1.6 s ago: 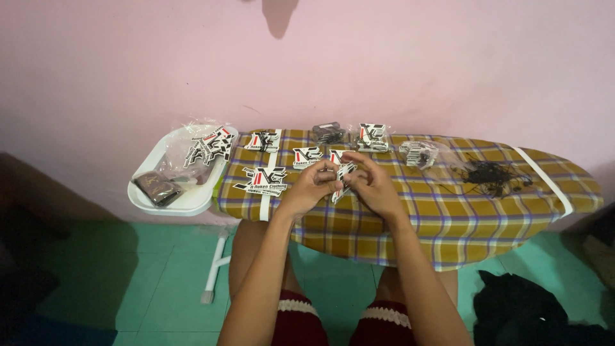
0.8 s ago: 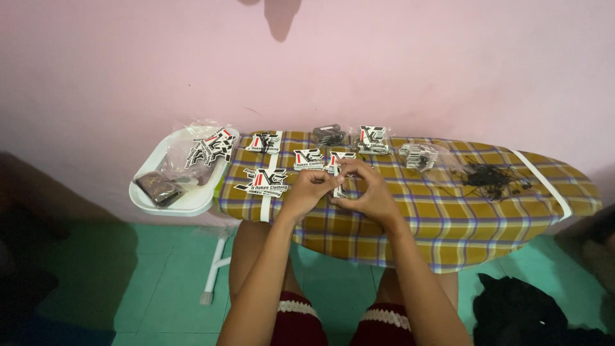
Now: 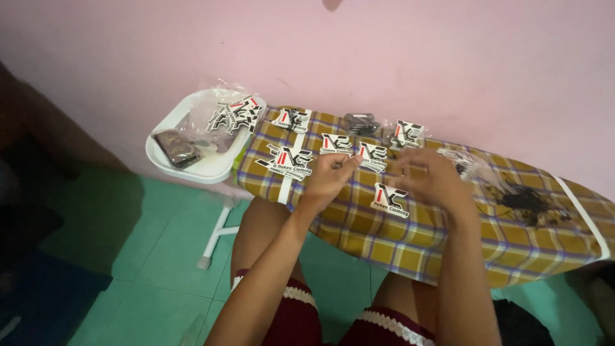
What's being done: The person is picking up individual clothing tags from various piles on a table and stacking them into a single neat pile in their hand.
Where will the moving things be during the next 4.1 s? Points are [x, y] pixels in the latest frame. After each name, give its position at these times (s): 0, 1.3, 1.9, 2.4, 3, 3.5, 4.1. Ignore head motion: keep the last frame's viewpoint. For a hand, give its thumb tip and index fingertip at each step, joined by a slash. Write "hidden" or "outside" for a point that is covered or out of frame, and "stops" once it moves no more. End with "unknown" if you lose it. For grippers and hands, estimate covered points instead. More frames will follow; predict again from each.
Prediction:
white logo clothing tag: [290, 161] [290, 161] [294, 156] [290, 146] [387, 189] [390, 194] hidden
left hand: [361, 158]/[347, 178] [316, 155]/[301, 131] [305, 157]/[302, 146] [299, 147]/[301, 138] [398, 186]/[401, 177] [404, 191]/[397, 188] [413, 220]/[407, 185]
right hand: [391, 187]/[392, 171] [369, 172]/[370, 153] [367, 170]/[372, 153] [367, 170]/[373, 154] [373, 168]/[374, 151] [371, 170]/[375, 154] [379, 155]/[381, 144]

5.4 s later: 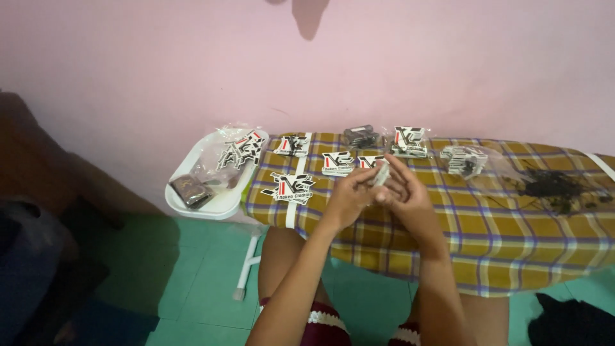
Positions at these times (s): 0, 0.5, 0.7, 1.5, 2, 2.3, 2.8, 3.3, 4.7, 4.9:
stack of logo clothing tags: [381, 175] [384, 183] [379, 192] [379, 186] [384, 193] [390, 190] [390, 194] [388, 197] stops
white logo clothing tag: [292, 186] [292, 186] [292, 186] [292, 186] [292, 186] [292, 186] [292, 186] [299, 188] [351, 182] [366, 184]
left hand: [390, 197]/[382, 168] [389, 207]/[383, 170] [386, 215]/[382, 175] [385, 218]/[382, 172] [389, 221]/[379, 170] [392, 220]/[379, 165] [301, 170]/[296, 153] [320, 195]/[302, 176] [378, 192]/[365, 170] [381, 199]/[375, 177]
right hand: [374, 199]/[388, 155] [377, 202]/[391, 159] [370, 201]/[375, 171] [367, 197]/[369, 192] [369, 209]/[370, 198] [377, 204]/[379, 194] [376, 207]/[383, 190] [372, 209]/[380, 190] [375, 209]/[383, 180] [372, 209]/[384, 181]

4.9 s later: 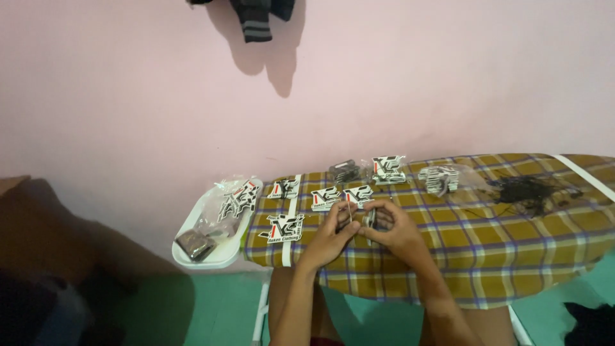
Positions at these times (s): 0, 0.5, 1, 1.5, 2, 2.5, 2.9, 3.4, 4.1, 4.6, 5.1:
stack of logo clothing tags: [371, 223] [369, 220] [362, 221] [364, 225] [363, 228] [363, 228] [365, 228] [364, 229] [366, 224] [360, 224] [357, 226]
white logo clothing tag: [284, 228] [284, 228] [284, 228] [284, 228] [284, 228] [285, 227] [288, 231] [289, 227] [301, 214] [344, 223] hidden
left hand: [360, 223]/[354, 203] [370, 228]/[365, 196] [371, 235]/[363, 200] [312, 224]/[300, 208] [312, 233]/[294, 213] [311, 237]/[293, 212] [312, 242]/[300, 220] [312, 232]/[300, 212] [307, 233]/[319, 195] [378, 243]/[362, 208] [371, 258]/[360, 207]
right hand: [357, 234]/[364, 206] [359, 234]/[364, 211] [355, 247]/[352, 224] [352, 246]/[354, 225] [350, 245]/[353, 225] [354, 244]/[356, 223] [357, 243]/[359, 223] [356, 244]/[357, 224] [354, 244]/[353, 225] [356, 249]/[354, 224] [356, 256]/[355, 232]

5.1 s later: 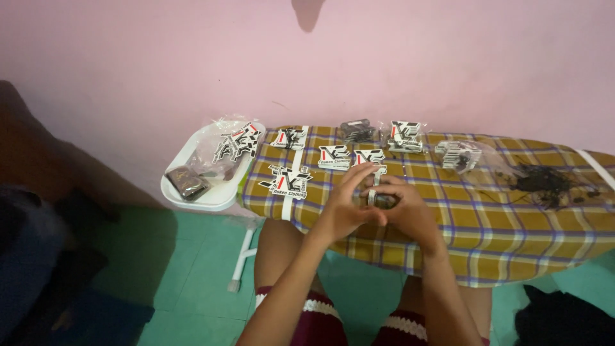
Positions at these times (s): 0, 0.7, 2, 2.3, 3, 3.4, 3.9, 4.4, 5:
stack of logo clothing tags: [374, 191] [378, 194] [375, 189] [375, 190] [377, 194] [377, 194] [377, 194] [376, 194] [393, 186]
white logo clothing tag: [289, 183] [293, 183] [367, 187] hidden hidden hidden hidden hidden hidden
white logo clothing tag: hidden hidden [289, 182] [289, 182] [289, 182] [296, 180] [300, 172] [300, 176] [381, 183]
left hand: [390, 227]/[380, 171] [305, 203]/[295, 171] [378, 198]/[374, 169] [375, 204]/[371, 170] [348, 202]/[338, 166] [299, 204]/[299, 168] [304, 193]/[297, 159] [301, 194]/[299, 162] [387, 206]/[377, 175]
right hand: [365, 221]/[367, 196] [361, 213]/[362, 191] [368, 209]/[368, 181] [366, 210]/[364, 182] [363, 216]/[370, 193] [363, 215]/[364, 194] [362, 214]/[365, 192] [364, 215]/[365, 193] [376, 209]/[380, 178]

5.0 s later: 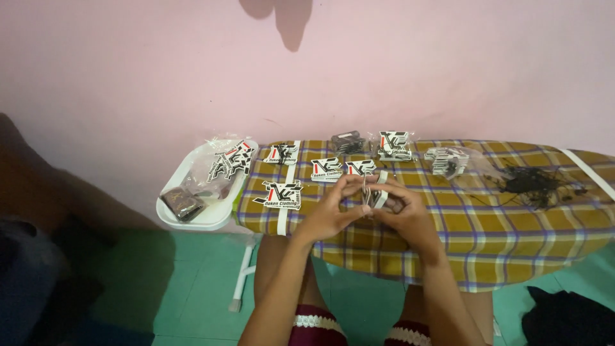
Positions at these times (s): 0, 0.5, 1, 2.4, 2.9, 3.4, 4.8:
stack of logo clothing tags: [381, 193] [366, 196] [364, 199] [350, 203] [351, 212] [351, 212] [350, 195]
left hand: [374, 213]/[364, 183] [366, 213]/[365, 189] [365, 198]/[364, 190] [357, 207]/[348, 166] [359, 214]/[356, 170] [358, 215]/[359, 175] [359, 218]/[350, 173]
right hand: [365, 216]/[367, 186] [360, 221]/[357, 196] [356, 222]/[356, 200] [353, 244]/[355, 166] [364, 233]/[349, 188] [363, 235]/[348, 192] [355, 228]/[353, 184]

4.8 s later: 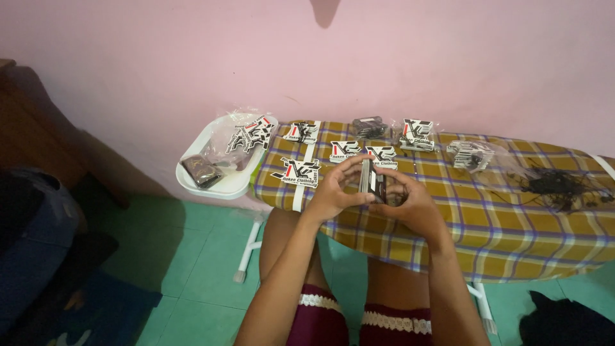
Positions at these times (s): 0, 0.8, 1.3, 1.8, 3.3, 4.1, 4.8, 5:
right hand: [371, 212]/[374, 169] [369, 216]/[374, 178] [370, 221]/[373, 182] stops

